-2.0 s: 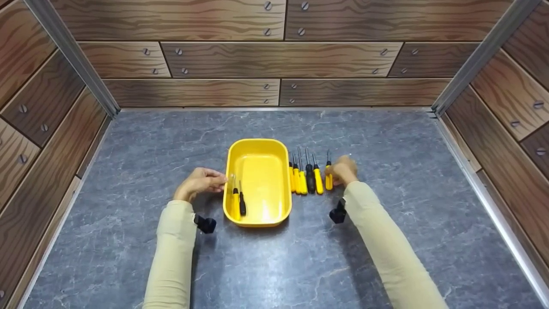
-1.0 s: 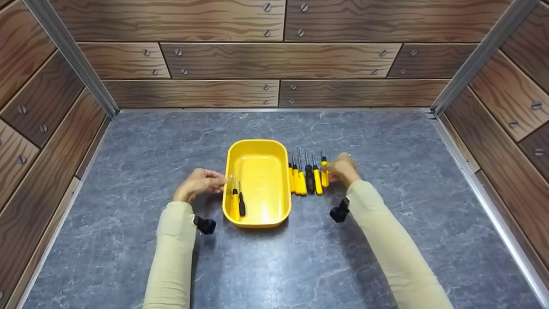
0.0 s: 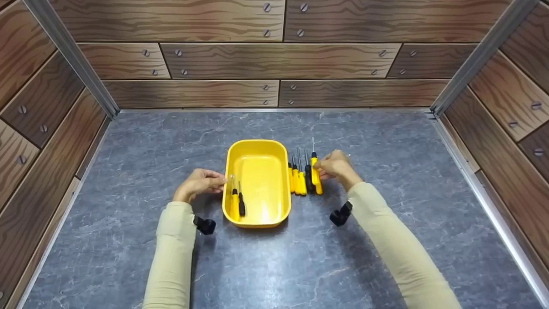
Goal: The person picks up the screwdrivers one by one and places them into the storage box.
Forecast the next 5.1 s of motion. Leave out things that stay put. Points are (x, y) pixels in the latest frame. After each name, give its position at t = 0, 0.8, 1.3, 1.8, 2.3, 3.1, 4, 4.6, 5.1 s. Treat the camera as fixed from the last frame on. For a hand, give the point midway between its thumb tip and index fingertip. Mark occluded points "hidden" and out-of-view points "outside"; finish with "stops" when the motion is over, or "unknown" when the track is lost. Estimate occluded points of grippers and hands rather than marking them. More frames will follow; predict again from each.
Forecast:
yellow screwdriver with black collar: (315, 166) (298, 162) (287, 162) (278, 163) (269, 166) (262, 170) (255, 176) (252, 179) (251, 180)
right hand: (322, 172) (305, 169) (295, 170) (288, 169) (278, 171) (272, 175) (266, 180) (262, 182) (261, 184)

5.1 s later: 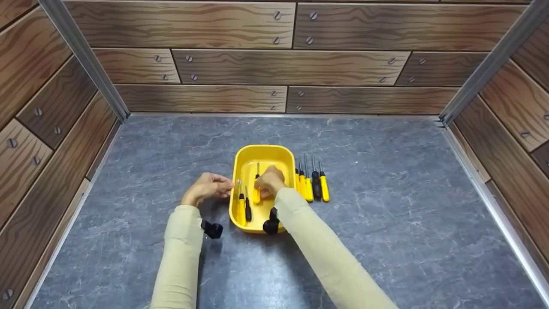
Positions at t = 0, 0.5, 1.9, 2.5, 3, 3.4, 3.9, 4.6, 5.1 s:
right hand: (268, 189) (266, 189) (267, 185) (288, 181) (310, 183) (321, 183) (329, 187) (336, 192) (335, 192)

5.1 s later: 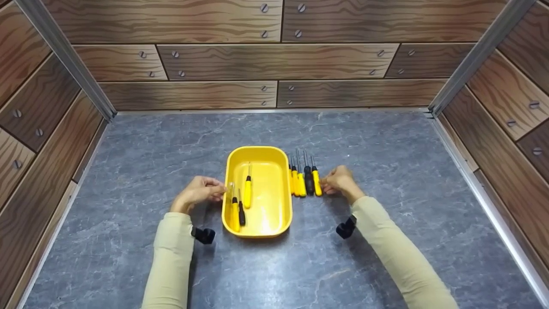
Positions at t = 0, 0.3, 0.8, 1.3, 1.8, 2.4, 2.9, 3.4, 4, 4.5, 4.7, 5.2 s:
yellow screwdriver with black collar: (316, 179) (316, 179) (316, 179) (314, 179) (316, 180) (317, 177) (314, 175) (307, 175) (299, 174) (294, 170) (290, 170) (277, 170)
right hand: (327, 186) (326, 186) (326, 186) (325, 187) (328, 186) (329, 184) (326, 181) (319, 181) (311, 181) (304, 177) (301, 178) (289, 178)

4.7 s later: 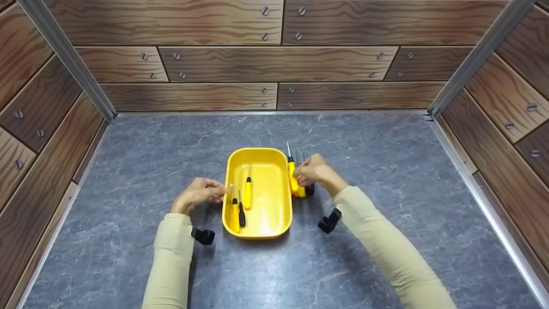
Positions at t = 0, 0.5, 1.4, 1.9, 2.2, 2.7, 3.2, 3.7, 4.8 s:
yellow screwdriver with black collar: (292, 170) (280, 170) (265, 173) (259, 174) (257, 174) (255, 176) (254, 181) (254, 185) (252, 188)
right hand: (301, 179) (289, 179) (274, 182) (271, 183) (267, 182) (267, 181) (266, 187) (267, 191) (266, 194)

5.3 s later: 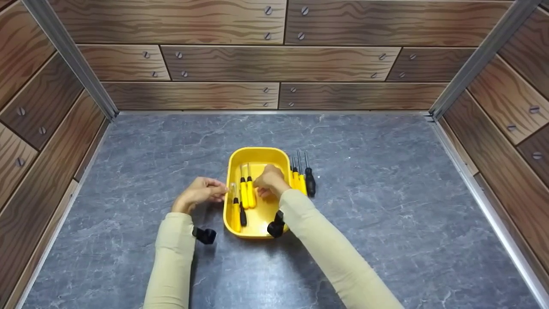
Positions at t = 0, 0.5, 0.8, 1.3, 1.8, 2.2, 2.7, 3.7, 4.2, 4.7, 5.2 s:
right hand: (266, 189) (266, 186) (264, 185) (263, 184) (275, 183) (278, 183) (287, 181) (304, 180) (311, 181) (317, 183) (320, 185)

